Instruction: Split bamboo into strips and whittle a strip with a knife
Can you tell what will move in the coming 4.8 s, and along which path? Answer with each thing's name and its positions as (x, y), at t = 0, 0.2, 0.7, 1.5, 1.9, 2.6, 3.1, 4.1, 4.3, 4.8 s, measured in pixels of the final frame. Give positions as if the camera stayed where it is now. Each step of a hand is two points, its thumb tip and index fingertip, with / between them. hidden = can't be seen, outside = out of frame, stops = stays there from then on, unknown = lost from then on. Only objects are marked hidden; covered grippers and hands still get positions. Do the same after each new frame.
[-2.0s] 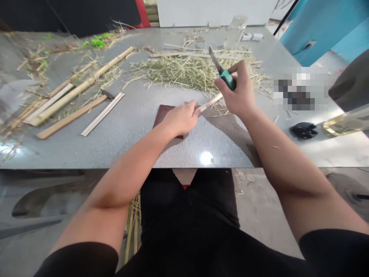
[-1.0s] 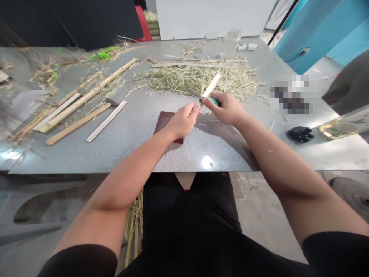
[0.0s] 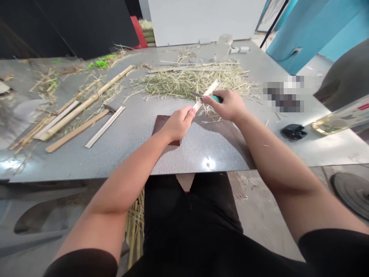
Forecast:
green-handled knife: (206, 97) (206, 97) (205, 105) (219, 86) (200, 101) (201, 101) (200, 102) (205, 98) (204, 99) (206, 105)
pale flat bamboo strip: (203, 99) (203, 99) (199, 111) (199, 100) (201, 94) (202, 98) (203, 97) (206, 96) (205, 98) (204, 119)
left hand: (197, 108)/(191, 121) (197, 108)/(191, 121) (198, 119)/(190, 127) (192, 110)/(189, 121) (195, 105)/(191, 117) (194, 108)/(190, 120) (194, 108)/(191, 119) (196, 107)/(191, 119) (196, 108)/(191, 120) (202, 127)/(194, 133)
right hand: (203, 98)/(218, 105) (203, 98)/(217, 105) (200, 106)/(220, 110) (215, 85)/(226, 98) (197, 100)/(211, 110) (198, 100)/(211, 111) (196, 101)/(207, 113) (201, 98)/(214, 108) (201, 99)/(212, 108) (201, 104)/(217, 112)

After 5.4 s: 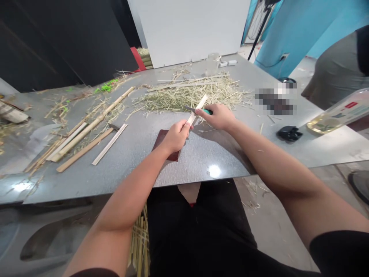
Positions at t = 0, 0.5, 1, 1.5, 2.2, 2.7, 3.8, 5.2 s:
green-handled knife: (198, 112) (196, 114) (196, 114) (196, 114) (195, 119) (195, 116) (195, 117) (195, 123)
pale flat bamboo strip: (195, 112) (193, 110) (196, 109) (197, 111) (194, 118) (195, 113) (194, 116) (194, 129)
left hand: (190, 122)/(192, 130) (190, 120)/(187, 130) (191, 122)/(191, 129) (190, 122)/(188, 131) (191, 124)/(188, 133) (191, 123)/(187, 132) (191, 124)/(188, 132) (197, 137)/(189, 141)
right hand: (195, 110)/(211, 118) (192, 114)/(208, 120) (193, 115)/(207, 122) (192, 115)/(209, 120) (191, 120)/(202, 126) (191, 117)/(198, 123) (192, 118)/(201, 123) (191, 125)/(205, 128)

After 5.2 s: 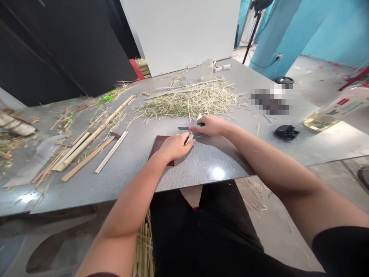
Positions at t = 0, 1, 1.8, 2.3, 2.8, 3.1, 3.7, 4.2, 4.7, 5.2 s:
pale flat bamboo strip: (192, 133) (192, 135) (193, 135) (193, 135) (193, 136) (193, 136) (193, 137) (191, 117) stops
left hand: (194, 141)/(187, 145) (196, 143)/(188, 145) (196, 144)/(189, 145) (196, 145)/(189, 146) (196, 146)/(189, 145) (196, 146)/(189, 146) (195, 145)/(189, 145) (188, 127)/(183, 137) (190, 127)/(185, 137) (190, 127)/(187, 136)
right hand: (189, 129)/(203, 131) (189, 131)/(203, 132) (189, 131)/(203, 132) (189, 131)/(203, 133) (189, 132)/(203, 133) (190, 132)/(202, 133) (189, 133)/(203, 133) (188, 119)/(198, 125) (186, 121)/(198, 129) (185, 123)/(200, 130)

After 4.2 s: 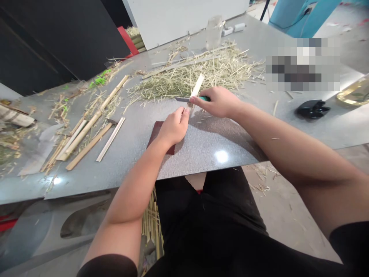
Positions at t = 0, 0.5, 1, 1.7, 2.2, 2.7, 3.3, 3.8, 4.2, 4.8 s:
pale flat bamboo strip: (193, 96) (194, 97) (193, 97) (196, 97) (196, 100) (195, 115) (198, 91) (200, 91) (200, 92) (197, 99)
left hand: (190, 109)/(185, 121) (192, 108)/(187, 120) (192, 109)/(189, 120) (195, 111)/(188, 122) (196, 116)/(188, 125) (196, 119)/(191, 127) (193, 108)/(190, 118) (193, 106)/(191, 119) (193, 107)/(190, 120) (198, 117)/(191, 126)
right hand: (190, 99)/(201, 106) (187, 102)/(202, 111) (186, 104)/(204, 112) (189, 97)/(205, 107) (190, 101)/(209, 107) (192, 102)/(209, 109) (191, 97)/(208, 107) (193, 92)/(212, 101) (196, 90)/(214, 99) (195, 95)/(213, 103)

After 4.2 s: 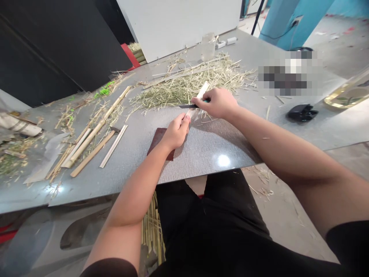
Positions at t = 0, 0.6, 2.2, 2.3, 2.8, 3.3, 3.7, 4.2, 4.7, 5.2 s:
green-handled knife: (195, 105) (195, 109) (191, 114) (190, 114) (191, 113) (192, 114) (192, 116) (193, 119) (194, 121) (194, 108)
pale flat bamboo strip: (197, 100) (194, 107) (192, 103) (191, 103) (193, 99) (192, 102) (192, 108) (193, 111) (194, 115) (191, 98)
left hand: (191, 114)/(188, 126) (196, 123)/(190, 131) (195, 124)/(194, 120) (195, 124)/(194, 123) (196, 120)/(193, 125) (198, 122)/(194, 126) (199, 124)/(194, 129) (200, 128)/(193, 134) (202, 132)/(193, 136) (190, 115)/(188, 125)
right hand: (193, 98)/(210, 106) (192, 103)/(209, 110) (188, 108)/(201, 114) (188, 109)/(200, 115) (188, 107)/(206, 113) (190, 106)/(206, 113) (190, 107)/(206, 114) (188, 113)/(205, 118) (187, 116)/(204, 120) (189, 98)/(205, 111)

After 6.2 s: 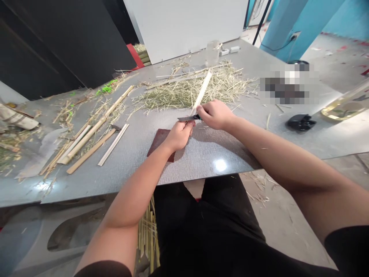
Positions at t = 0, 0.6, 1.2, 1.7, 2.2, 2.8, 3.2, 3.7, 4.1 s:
green-handled knife: (195, 117) (195, 116) (213, 92) (198, 109) (197, 113) (194, 115) (211, 97) (218, 91) (218, 95)
pale flat bamboo strip: (199, 99) (193, 99) (201, 106) (194, 99) (195, 101) (195, 102) (201, 105) (201, 112) (200, 116)
right hand: (198, 108)/(209, 118) (200, 107)/(207, 118) (219, 83)/(221, 103) (198, 100)/(207, 114) (200, 104)/(208, 116) (195, 108)/(204, 119) (213, 88)/(219, 105) (223, 84)/(228, 100) (223, 88)/(230, 101)

